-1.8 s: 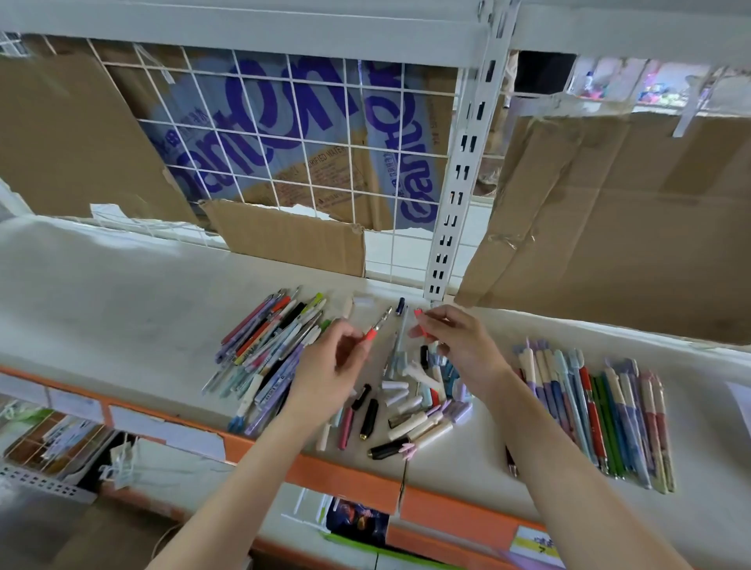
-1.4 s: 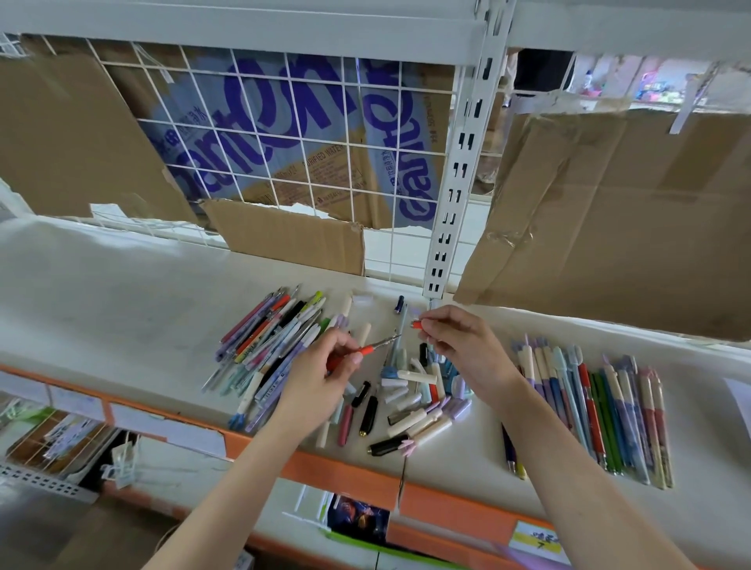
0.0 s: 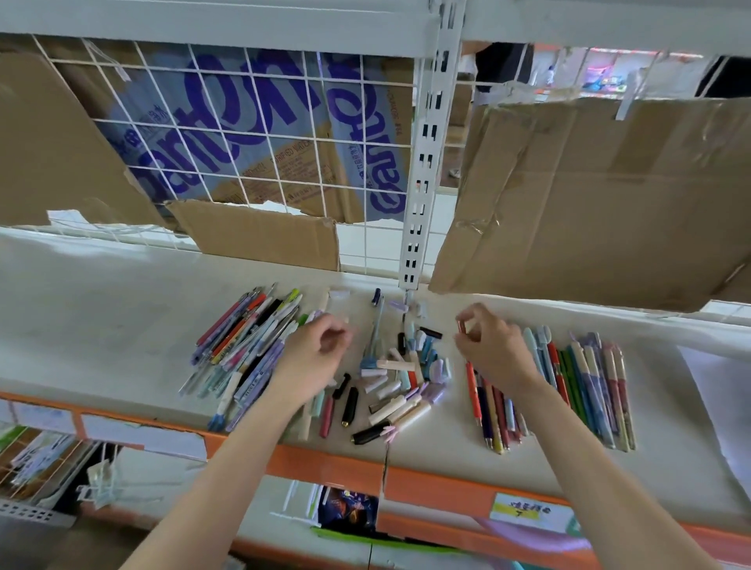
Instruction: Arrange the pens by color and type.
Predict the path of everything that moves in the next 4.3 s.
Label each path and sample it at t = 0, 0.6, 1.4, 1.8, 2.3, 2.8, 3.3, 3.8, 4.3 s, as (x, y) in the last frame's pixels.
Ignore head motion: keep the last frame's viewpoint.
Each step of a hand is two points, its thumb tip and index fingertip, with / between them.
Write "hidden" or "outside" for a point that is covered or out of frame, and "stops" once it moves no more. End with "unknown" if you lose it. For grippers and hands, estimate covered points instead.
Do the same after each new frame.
red pen: (472, 382) (468, 418) stops
blue pen: hidden hidden (319, 357) (319, 357) (331, 347) (363, 354) (375, 355) (370, 357) (363, 357)
blue pen cap: hidden hidden hidden hidden (419, 339) (421, 325) (404, 326) (415, 321) (422, 323)
left hand: (349, 335)/(355, 336) (337, 398)/(323, 401) (291, 367)/(288, 357) (291, 360)/(284, 359) (319, 352)/(323, 360) (347, 358)/(349, 359) (358, 358)/(362, 363) (354, 362)/(360, 369) (347, 361)/(352, 366)
right hand: (459, 332)/(457, 319) (418, 344)/(415, 344) (351, 361)/(346, 365) (369, 334)/(364, 342) (434, 336)/(422, 337) (419, 326)/(421, 322) (406, 329)/(410, 319) (418, 321)/(421, 312) (409, 324)/(408, 331)

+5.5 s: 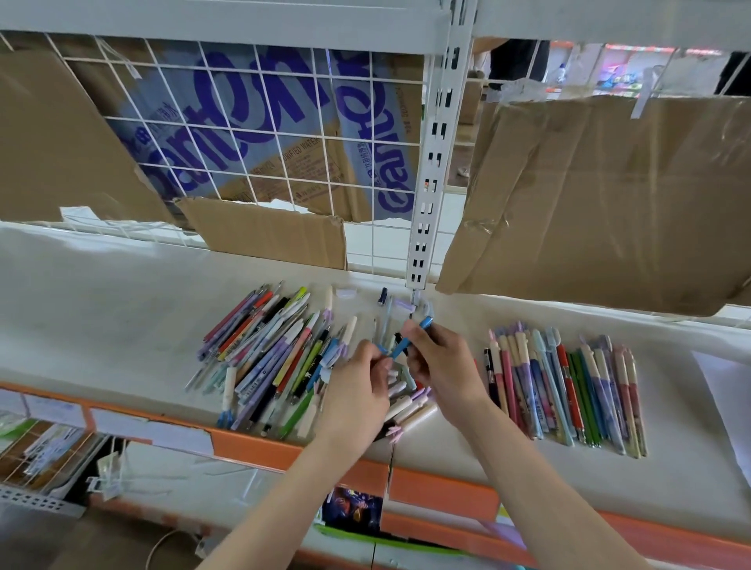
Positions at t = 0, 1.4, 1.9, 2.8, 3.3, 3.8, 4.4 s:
blue pen: (401, 346) (458, 374) (485, 402) (507, 440) stops
blue pen cap: (419, 328) (461, 335) (474, 353) hidden hidden hidden hidden
blue pen: hidden hidden hidden hidden (334, 339) (369, 344) (399, 337)
blue pen cap: (436, 364) (436, 364) (436, 364) (436, 364) (400, 368) (425, 310) (410, 306)
left hand: (384, 356)/(384, 365) (313, 348)/(309, 347) (330, 361)/(311, 356) (324, 363)/(308, 346) (326, 349)/(317, 345) (350, 351)/(348, 352) (388, 345)/(402, 367)
right hand: (404, 323)/(407, 343) (448, 322)/(454, 329) (474, 357)/(467, 338) (435, 333)/(435, 329) (402, 353)/(401, 351) (440, 303)/(442, 298) (409, 317)/(408, 294)

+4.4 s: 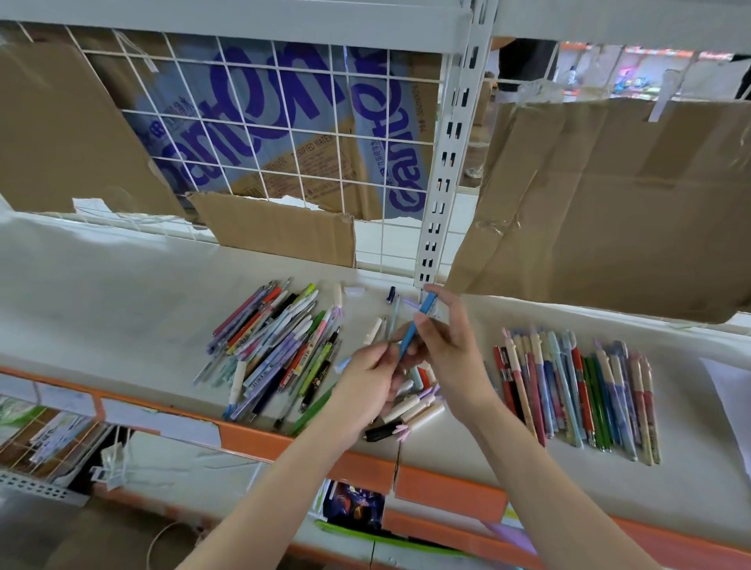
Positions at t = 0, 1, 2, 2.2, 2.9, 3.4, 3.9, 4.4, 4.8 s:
blue pen: (410, 336) (496, 429) (514, 437) stops
blue pen cap: (426, 304) (470, 367) hidden hidden hidden hidden hidden hidden hidden
pink and cream pen: (327, 327) (327, 327) (330, 324) (339, 321) (390, 359) (389, 363) (414, 352) (498, 429) (515, 429)
cream cap with pink top: hidden (420, 404) (420, 404) (423, 395) (449, 315) (443, 325) (434, 324) (462, 340) (480, 350)
left hand: (398, 344)/(411, 366) (332, 359)/(327, 356) (319, 331)/(304, 335) (330, 335)/(320, 340) (378, 371)/(378, 389) (377, 373)/(381, 390) (405, 365)/(421, 377) (323, 352)/(315, 346) (321, 349)/(313, 346)
right hand: (420, 317)/(419, 293) (463, 371)/(457, 351) (423, 378)/(416, 377) (421, 394)/(416, 388) (449, 316)/(451, 319) (443, 325)/(443, 327) (430, 326)/(433, 331) (467, 362)/(470, 350) (481, 357)/(477, 339)

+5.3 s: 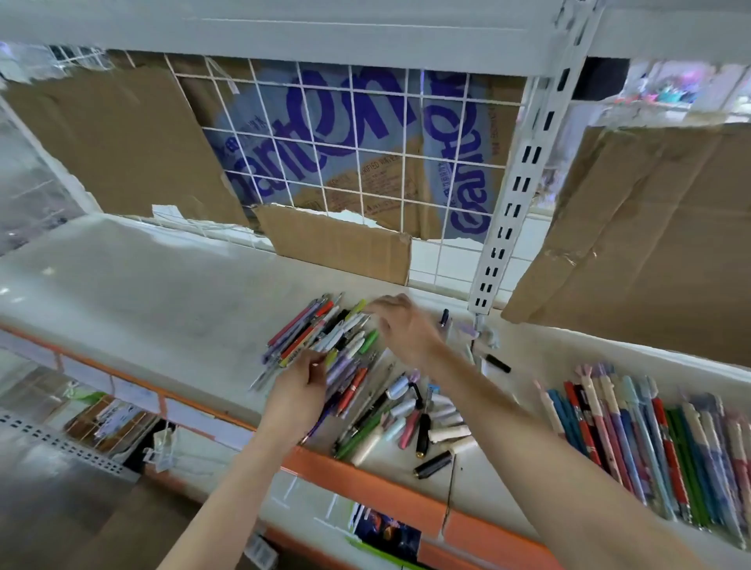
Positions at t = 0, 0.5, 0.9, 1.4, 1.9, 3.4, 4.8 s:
lime green pen: (330, 357) (330, 355) (374, 362) (413, 389) (551, 434) (582, 494) (582, 494)
lime green pen cap: (359, 307) (385, 292) (416, 321) (427, 355) (536, 369) hidden (527, 411)
lavender pen: hidden hidden hidden hidden hidden (441, 385) (565, 461)
translucent lavender cap: hidden hidden hidden hidden (516, 410) (494, 368) (541, 375)
left hand: (315, 362)/(325, 363) (332, 362)/(336, 376) (366, 365)/(374, 375) (399, 381)/(404, 399) (343, 380)/(345, 379) (430, 389)/(424, 393) (347, 375)/(340, 373)
right hand: (386, 318)/(362, 305) (386, 303)/(386, 302) (406, 322)/(414, 322) (412, 361)/(413, 363) (529, 369)/(530, 348) (499, 368)/(496, 362) (533, 377)/(539, 369)

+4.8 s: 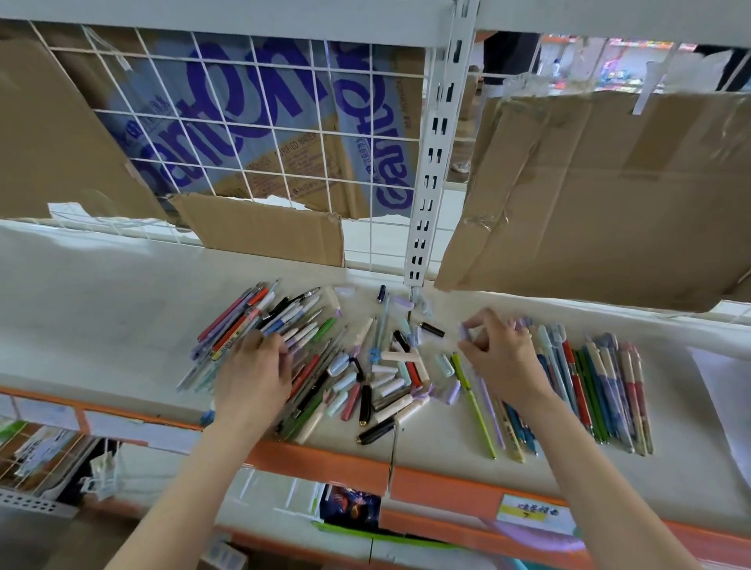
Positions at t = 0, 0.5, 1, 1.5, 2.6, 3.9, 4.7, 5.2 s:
lavender pen: (489, 405) (509, 446) (509, 446) hidden hidden hidden hidden hidden
purple and white pen: hidden (297, 339) (362, 338) (382, 350) (392, 348) (369, 399) (353, 383) (363, 357)
translucent lavender cap: (452, 391) (452, 391) (449, 342) (422, 318) (424, 317) (453, 362) hidden hidden
cream cap with purple top: hidden hidden hidden (397, 408) (397, 408) (397, 408) (409, 379) (418, 339)
left hand: (285, 359)/(278, 359) (282, 356)/(274, 355) (345, 355)/(350, 349) (367, 364)/(378, 360) (379, 358)/(392, 372) (382, 380)/(401, 370) (367, 370)/(380, 362) (362, 366)/(371, 347)
right hand: (460, 336)/(465, 329) (456, 367)/(451, 360) (447, 349)/(439, 343) (427, 319)/(421, 314) (423, 325)/(419, 316) (459, 357)/(451, 353) (423, 393)/(430, 387) (432, 349)/(428, 339)

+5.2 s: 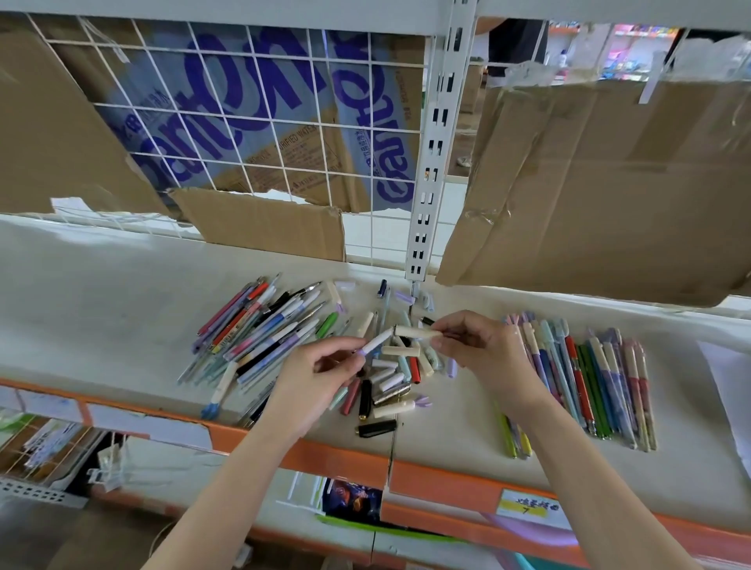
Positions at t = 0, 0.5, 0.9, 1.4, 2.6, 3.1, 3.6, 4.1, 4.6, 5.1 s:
purple and white pen: (361, 351) (382, 370) (462, 382) (492, 435) (489, 427) (489, 427) hidden hidden hidden hidden
cream cap with purple top: (418, 334) (410, 350) (463, 326) hidden hidden hidden hidden hidden hidden hidden
purple and white pen: hidden hidden hidden (276, 322) (375, 366) (452, 369) (483, 436) (476, 424) stops
cream cap with purple top: (399, 408) (399, 408) (399, 408) (399, 408) (399, 351) (447, 312) hidden hidden hidden hidden
light blue pen: (384, 313) (384, 313) (384, 313) (384, 313) (384, 313) (384, 313) (373, 295) (364, 279) (388, 331) (389, 336)
light blue pen cap: hidden hidden hidden hidden hidden hidden (416, 327) (413, 314) (415, 294) (418, 299)
left hand: (361, 360)/(370, 341) (381, 372)/(377, 361) (314, 343)/(314, 342) (278, 350)/(272, 349) (365, 368)/(369, 379) (384, 354)/(388, 360) (379, 308)/(377, 307) (366, 276)/(361, 284) (372, 346)/(371, 351) (372, 349)/(372, 353)
right hand: (432, 343)/(428, 334) (408, 336)/(408, 347) (450, 311)/(463, 301) (443, 360)/(434, 350) (421, 341)/(413, 347) (439, 306)/(455, 288) (454, 356)/(451, 334) (407, 316)/(412, 324) (416, 298)/(414, 284) (415, 304)/(414, 291)

